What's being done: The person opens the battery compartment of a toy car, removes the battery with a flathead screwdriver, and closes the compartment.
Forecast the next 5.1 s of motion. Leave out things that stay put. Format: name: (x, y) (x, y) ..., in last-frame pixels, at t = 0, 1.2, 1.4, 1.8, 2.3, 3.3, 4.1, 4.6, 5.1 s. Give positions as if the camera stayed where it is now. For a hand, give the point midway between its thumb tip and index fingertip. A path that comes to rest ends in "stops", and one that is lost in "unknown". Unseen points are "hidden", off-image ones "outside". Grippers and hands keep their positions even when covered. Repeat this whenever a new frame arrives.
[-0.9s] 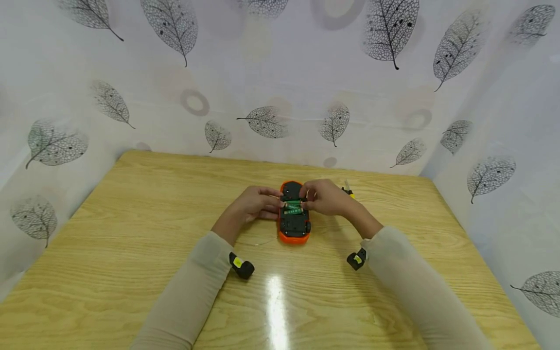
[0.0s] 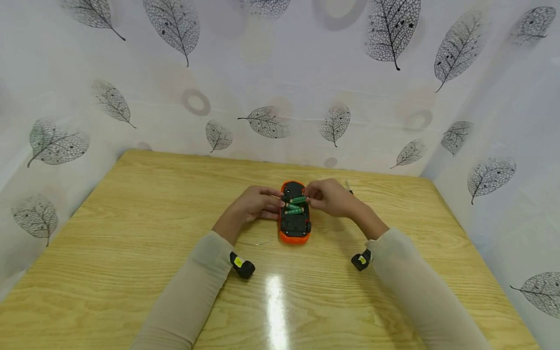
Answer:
green AA battery: (298, 199) (333, 203) (336, 203) (338, 206) (338, 206) (337, 206) hidden hidden hidden
right hand: (305, 200) (340, 205) (344, 206) (346, 207) (346, 209) (344, 205) (317, 204) (304, 210) (298, 212)

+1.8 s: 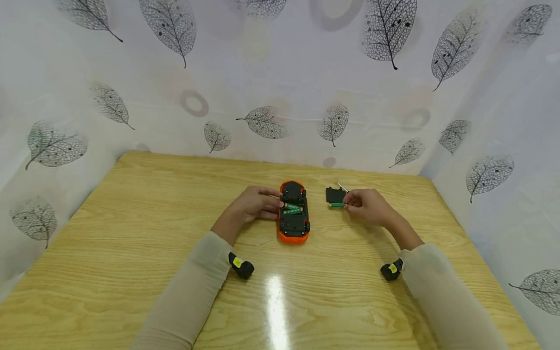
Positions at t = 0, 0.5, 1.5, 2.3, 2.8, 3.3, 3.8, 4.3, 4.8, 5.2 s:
green AA battery: (293, 212) (293, 212) (293, 212) (293, 212) (293, 212) (292, 212) (292, 212) (292, 212) (298, 209) (310, 205)
right hand: (345, 207) (345, 208) (343, 205) (316, 204) (302, 210) (296, 212) (297, 212) (297, 212) (304, 208) (316, 205)

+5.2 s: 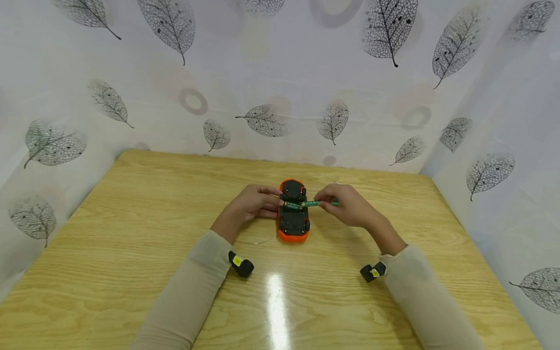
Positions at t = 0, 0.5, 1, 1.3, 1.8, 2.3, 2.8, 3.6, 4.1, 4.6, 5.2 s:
green AA battery: (310, 204) (328, 206) (337, 210) (338, 211) (338, 212) (338, 213) stops
right hand: (316, 204) (334, 207) (343, 210) (345, 211) (345, 214) (345, 215) (345, 213) (325, 204) (304, 202) (292, 205) (288, 207)

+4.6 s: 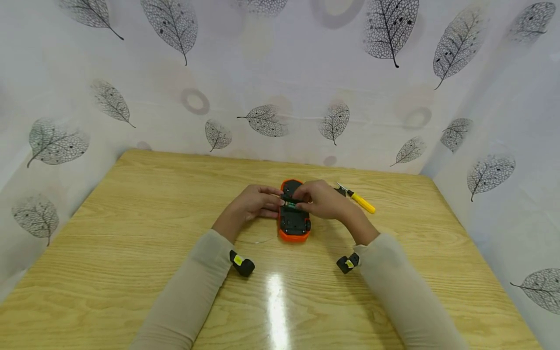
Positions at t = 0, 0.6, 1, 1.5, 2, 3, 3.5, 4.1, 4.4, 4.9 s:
green AA battery: (293, 205) (292, 205) (291, 205) (291, 204) (296, 202) (333, 210) (341, 218) (341, 222) stops
right hand: (293, 205) (289, 206) (289, 208) (289, 207) (295, 204) (331, 212) (339, 220) (338, 226) stops

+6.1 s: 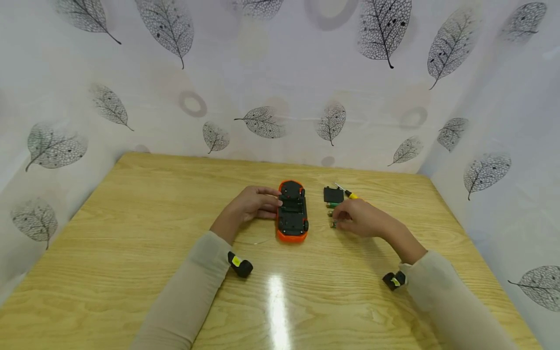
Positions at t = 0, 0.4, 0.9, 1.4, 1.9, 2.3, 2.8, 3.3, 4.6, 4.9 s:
black battery cover: (333, 195) (333, 195) (333, 195) (332, 195) (333, 194) (332, 194) (333, 194) (335, 194) (315, 188) (307, 191)
right hand: (334, 223) (333, 210) (328, 189) (327, 191) (329, 191) (328, 190) (329, 186) (332, 185) (312, 179) (303, 181)

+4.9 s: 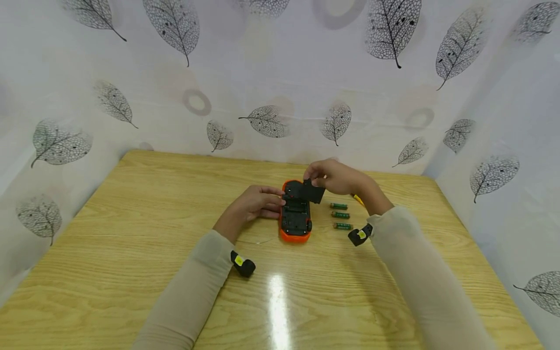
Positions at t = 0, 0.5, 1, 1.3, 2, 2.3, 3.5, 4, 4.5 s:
black battery cover: (312, 192) (302, 197) (298, 202) stops
right hand: (308, 182) (298, 188) (292, 191) (291, 193) (289, 195) (289, 195) (291, 198) (292, 194) (292, 193)

